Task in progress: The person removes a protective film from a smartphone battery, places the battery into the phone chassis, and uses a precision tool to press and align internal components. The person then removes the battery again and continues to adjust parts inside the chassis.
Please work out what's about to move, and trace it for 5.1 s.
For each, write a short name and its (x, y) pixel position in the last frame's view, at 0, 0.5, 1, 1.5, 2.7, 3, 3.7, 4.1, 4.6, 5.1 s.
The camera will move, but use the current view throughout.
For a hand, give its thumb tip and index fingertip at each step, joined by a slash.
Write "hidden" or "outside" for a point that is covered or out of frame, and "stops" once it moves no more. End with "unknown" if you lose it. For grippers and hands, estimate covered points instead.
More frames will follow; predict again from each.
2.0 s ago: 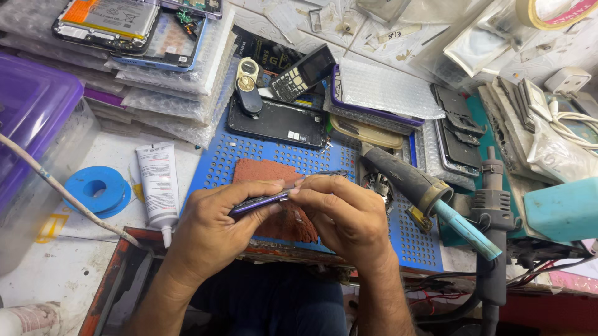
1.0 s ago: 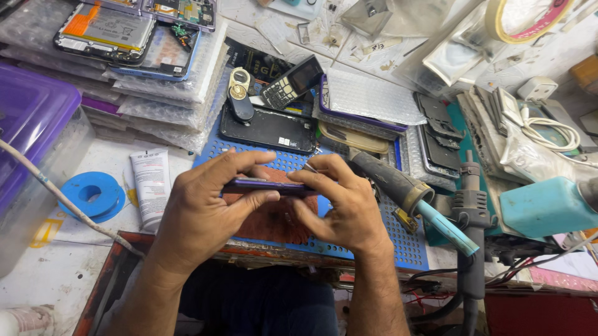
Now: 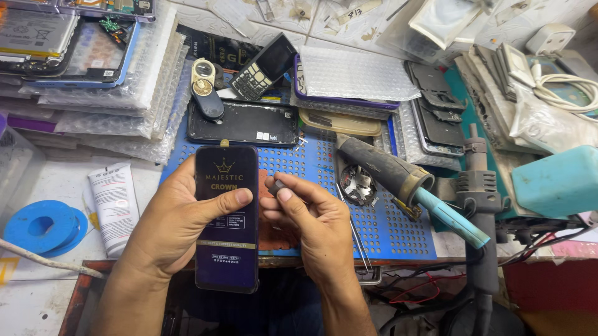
left hand: (243, 192)/(239, 164) (252, 190)/(248, 165) (252, 191)/(248, 165) stops
right hand: (284, 194)/(279, 176) (279, 192)/(276, 178) (278, 192)/(276, 180) (277, 194)/(275, 182) (277, 197)/(276, 185) (279, 198)/(277, 187) (280, 201)/(278, 191) (280, 199)/(279, 188) (278, 200)/(277, 189) (276, 204)/(275, 193)

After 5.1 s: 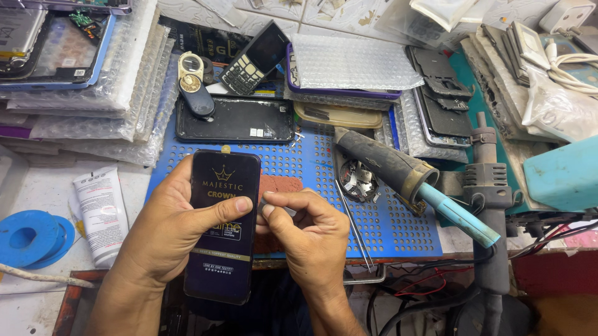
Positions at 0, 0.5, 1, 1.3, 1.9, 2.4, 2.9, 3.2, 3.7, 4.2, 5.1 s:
small thin metal blade: (263, 203) (278, 200) (272, 205) (275, 204) (282, 203) stops
left hand: (244, 201)/(235, 169) (239, 200)/(235, 165) (236, 194)/(229, 160) (226, 184)/(227, 160) stops
right hand: (269, 209)/(268, 197) (284, 203)/(282, 185) (268, 222)/(280, 198) (243, 234)/(264, 197) (245, 231)/(257, 203) (243, 231)/(258, 206) (245, 231)/(261, 203) (243, 230)/(255, 203) (243, 230)/(256, 205) stops

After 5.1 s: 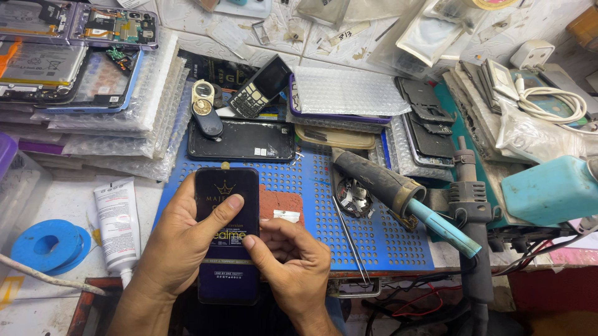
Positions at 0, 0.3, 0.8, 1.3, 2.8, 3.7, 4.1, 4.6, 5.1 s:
purple smartphone with open back: (228, 236) (227, 237) (228, 237) (226, 238) (227, 247) (224, 245) (216, 241) (252, 211) (316, 191)
left hand: (234, 198)/(236, 179) (235, 200)/(236, 180) (235, 198)/(237, 181) (234, 199)/(235, 182) (248, 226)/(222, 155) (243, 219)/(217, 149) (228, 218)/(199, 148) (188, 209)/(182, 152) (279, 235)/(261, 199)
right hand: (250, 242)/(260, 222) (248, 244)/(263, 218) (249, 243)/(262, 218) (248, 244)/(260, 219) (267, 223)/(262, 225) (274, 235)/(266, 213) (225, 281)/(243, 229) (269, 241)/(279, 205) (333, 218)/(341, 185)

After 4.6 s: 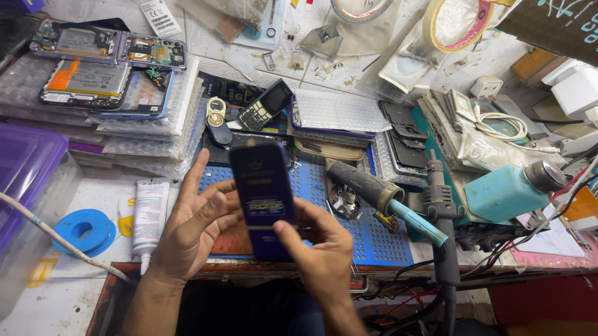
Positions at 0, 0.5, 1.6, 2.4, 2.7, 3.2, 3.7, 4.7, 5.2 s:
purple smartphone with open back: (265, 201) (317, 186) (240, 210) (238, 225) (238, 225) (218, 225) (202, 226) (220, 222) (227, 222)
small thin metal blade: (286, 216) (284, 217) (190, 214) (314, 210) (307, 224) (296, 229) stops
left hand: (215, 196)/(204, 154) (283, 226)/(270, 196) (189, 223)/(168, 227) (212, 246)/(192, 221) (212, 260)/(191, 227) (202, 267)/(167, 219) (189, 268)/(143, 221) stops
right hand: (278, 227)/(286, 198) (331, 209)/(337, 184) (278, 225)/(265, 211) (307, 223)/(309, 215) (310, 236)/(308, 222) (219, 249)/(224, 208) (211, 249)/(192, 228) (217, 244)/(219, 226) (225, 241)/(236, 224)

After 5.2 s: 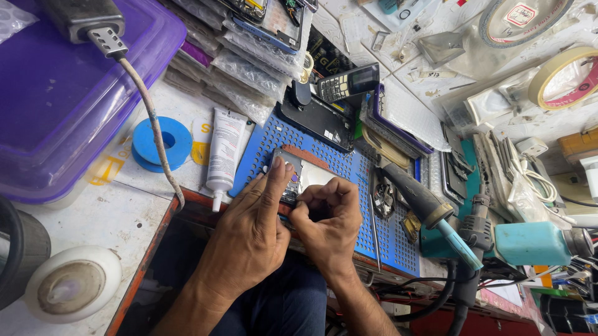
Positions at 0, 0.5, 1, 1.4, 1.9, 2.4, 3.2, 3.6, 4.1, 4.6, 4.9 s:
left hand: (276, 217)/(276, 160) (277, 214)/(277, 159) (319, 254)/(335, 238) (304, 296)/(324, 276) (283, 287)/(278, 277) (275, 267)/(272, 250) (275, 258)/(274, 240) (284, 262)/(286, 253) (278, 260)/(278, 254) (281, 259)/(281, 255) (287, 262)/(285, 257)
right hand: (301, 200)/(324, 189) (328, 201)/(352, 189) (324, 240)/(339, 219) (376, 254)/(384, 230) (326, 257)/(329, 238) outside outside unknown

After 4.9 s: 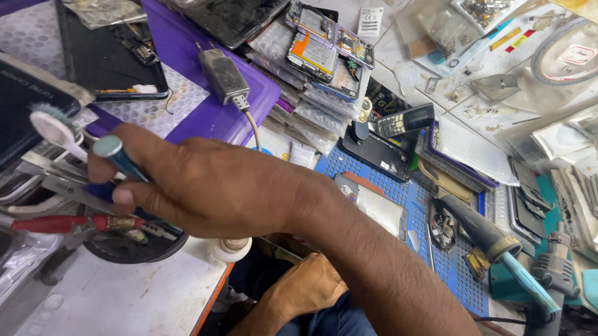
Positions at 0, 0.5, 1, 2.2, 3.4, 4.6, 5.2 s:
blue precision screwdriver: (126, 165) (413, 207) (396, 221) (380, 218) (391, 217) (401, 218) (400, 232)
left hand: (354, 280)/(352, 277) (356, 291)/(351, 284) (347, 255)/(351, 239) (348, 267)/(354, 254) (354, 230)/(358, 206) (357, 243)/(354, 220) (365, 239)/(364, 211)
right hand: (139, 196)/(140, 166) (409, 208)/(479, 175) (398, 221)/(438, 207) (369, 232)/(413, 211) (382, 219)/(427, 195) (401, 222)/(448, 204) (392, 235)/(442, 232)

